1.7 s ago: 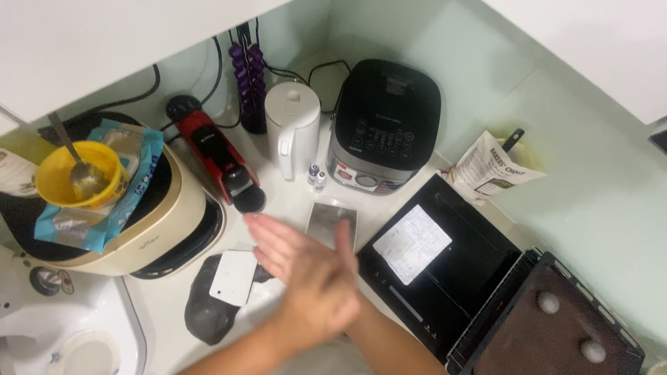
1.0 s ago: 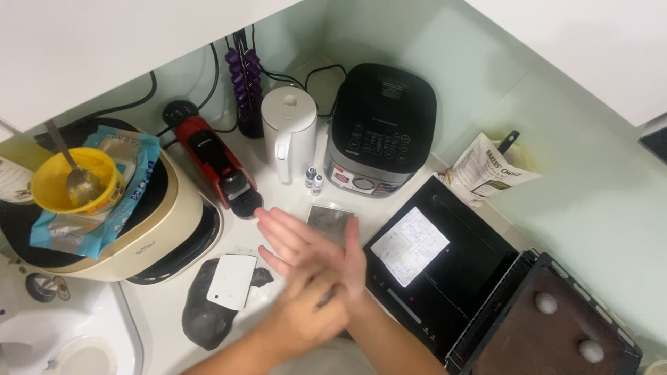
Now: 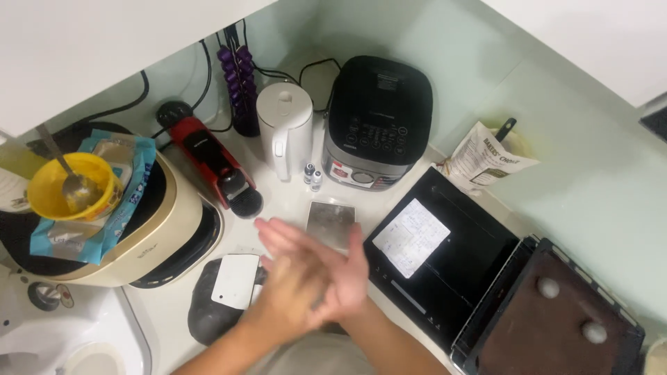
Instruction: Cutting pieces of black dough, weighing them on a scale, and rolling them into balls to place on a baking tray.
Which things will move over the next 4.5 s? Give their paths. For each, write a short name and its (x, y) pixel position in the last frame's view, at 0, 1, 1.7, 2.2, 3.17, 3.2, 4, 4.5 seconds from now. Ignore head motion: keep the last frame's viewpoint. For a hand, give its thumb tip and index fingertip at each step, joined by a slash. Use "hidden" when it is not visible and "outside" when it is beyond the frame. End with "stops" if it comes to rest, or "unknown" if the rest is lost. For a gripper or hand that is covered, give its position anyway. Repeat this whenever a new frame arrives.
black dough ball: (318, 299) (372, 332) outside outside outside outside (539, 368) hidden
left hand: (340, 293)/(334, 283) (377, 358)/(383, 339) outside outside outside/(517, 362) outside/(518, 363) (531, 374)/(547, 365) (478, 355)/(479, 334)
right hand: (364, 216)/(273, 217) (432, 318)/(342, 271) outside/(508, 323) outside/(510, 337) (537, 337)/(452, 305) (537, 337)/(454, 307) outside (546, 357)/(524, 338)

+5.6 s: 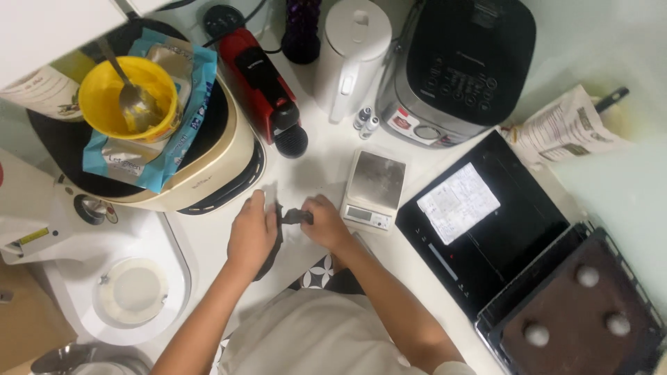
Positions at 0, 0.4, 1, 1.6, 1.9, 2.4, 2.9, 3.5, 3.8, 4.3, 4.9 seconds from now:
white dough scraper: (267, 202) (281, 216) (276, 248) (251, 214) (279, 208) (274, 199) (295, 212) (308, 256) (318, 230) (413, 180) (321, 178)
large black dough lump: (268, 250) (268, 250) (268, 250) (263, 242) (268, 245) (274, 249) (273, 230) stops
small black dough portion: (295, 217) (300, 214) (371, 182) (382, 177) stops
left hand: (277, 213)/(264, 203) (282, 226)/(276, 222) (277, 244)/(252, 210) (247, 224)/(242, 220) (276, 226)/(272, 222) (280, 198)/(268, 195) (319, 239)/(310, 231) (306, 251)/(296, 239) (316, 233)/(295, 221) (399, 188)/(394, 175) (308, 179)/(291, 169)
right hand: (305, 222)/(305, 213) (312, 215)/(311, 206) (366, 188)/(369, 163) (270, 222)/(274, 206) (283, 225)/(286, 210) (302, 229)/(306, 211) (319, 234)/(313, 225) (369, 194)/(390, 152) (339, 226)/(330, 213) (394, 187)/(403, 177) (337, 223)/(331, 208)

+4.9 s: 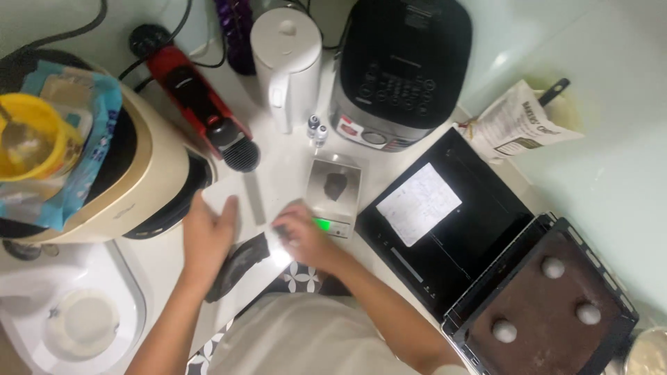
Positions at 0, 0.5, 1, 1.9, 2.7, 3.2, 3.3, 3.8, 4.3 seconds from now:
white dough scraper: (229, 203) (236, 258) (247, 253) (340, 195) (228, 241) (244, 247) (251, 250) (260, 242) (255, 241)
black dough strip: (250, 251) (255, 245) (263, 246) hidden (248, 246) (263, 241) stops
left hand: (237, 200)/(222, 189) (241, 254)/(224, 243) (250, 251)/(237, 245) (327, 196)/(331, 181) (235, 248)/(222, 247) (248, 245)/(236, 243) (253, 248)/(239, 243) (263, 240)/(250, 231) (262, 243)/(248, 236)
right hand: (284, 238)/(275, 225) (266, 250)/(264, 235) (269, 253)/(268, 233) (349, 206)/(353, 204) (259, 251)/(256, 237) (269, 246)/(271, 231) (270, 245)/(271, 239) (299, 211)/(299, 197) (275, 226)/(263, 213)

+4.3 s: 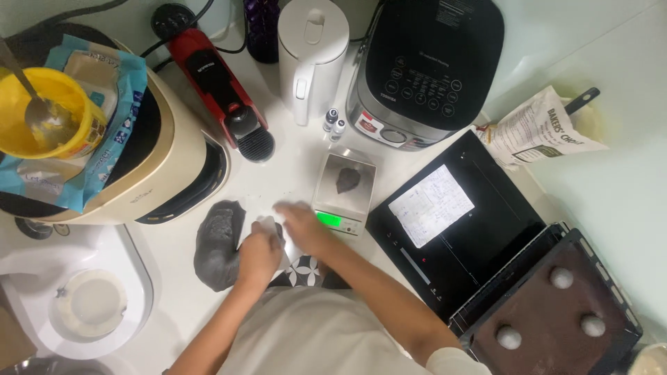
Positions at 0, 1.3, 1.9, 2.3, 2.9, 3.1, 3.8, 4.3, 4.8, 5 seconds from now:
white dough scraper: (269, 233) (267, 241) (250, 235) stops
small black dough portion: (347, 180) (347, 180) (347, 181) (347, 182) (364, 182) (358, 173) (365, 270) (430, 340) outside outside
left hand: (275, 236)/(262, 228) (266, 235)/(254, 229) (252, 229)/(232, 223) (256, 243)/(221, 237) (363, 187)/(365, 167) (357, 178)/(361, 171) (385, 287)/(399, 262) outside outside outside
right hand: (290, 220)/(279, 207) (309, 203)/(302, 191) (324, 188)/(324, 175) (348, 177)/(350, 170) (372, 192)/(372, 180) (373, 191)/(372, 179) (435, 249)/(365, 211) (517, 369)/(418, 280) outside/(524, 348) outside/(546, 359)

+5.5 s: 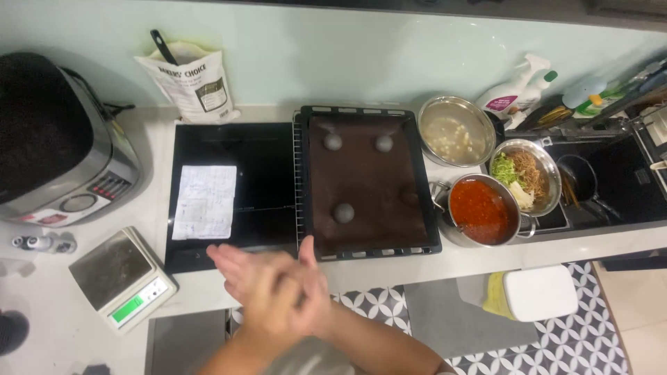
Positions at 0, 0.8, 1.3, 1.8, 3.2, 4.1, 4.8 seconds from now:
small black dough portion: (292, 290) (294, 320) (278, 314) (260, 308) (274, 303) hidden (281, 311)
left hand: (320, 291)/(312, 276) (311, 323)/(305, 303) (290, 304)/(282, 294) (287, 304)/(282, 290) (301, 309)/(292, 296) (298, 295)/(287, 281) (298, 306)/(292, 292)
right hand: (326, 229)/(228, 246) (326, 224)/(226, 244) (284, 234)/(184, 264) (299, 216)/(192, 245) (287, 220)/(189, 245) (288, 218)/(187, 246) (299, 216)/(198, 243)

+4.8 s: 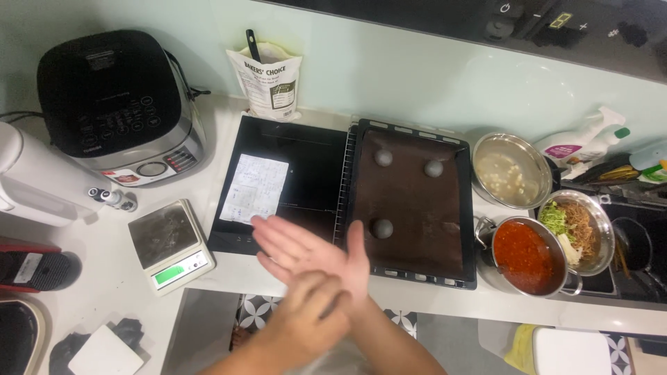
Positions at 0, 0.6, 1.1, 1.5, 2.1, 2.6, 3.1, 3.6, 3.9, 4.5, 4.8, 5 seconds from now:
small black dough portion: (330, 305) (330, 313) (335, 314) (339, 315) (345, 316) (326, 279) (332, 285) (353, 299) (359, 301) hidden hidden hidden
left hand: (342, 306)/(341, 290) (342, 312)/(339, 304) (352, 305)/(350, 294) (351, 317)/(352, 310) (356, 320)/(353, 309) (348, 294)/(346, 281) (351, 297)/(351, 282) (368, 302)/(367, 284) (370, 301)/(370, 284) (413, 301)/(418, 281) (439, 281)/(443, 266) (456, 287)/(458, 271)
right hand: (364, 220)/(267, 224) (364, 228)/(268, 229) (361, 236)/(267, 239) (382, 233)/(283, 232) (378, 233)/(278, 235) (374, 235)/(272, 232) (388, 229)/(293, 223) (397, 222)/(298, 215) (406, 220)/(309, 213) (431, 216)/(345, 203) (465, 215)/(383, 198) (481, 216)/(401, 198)

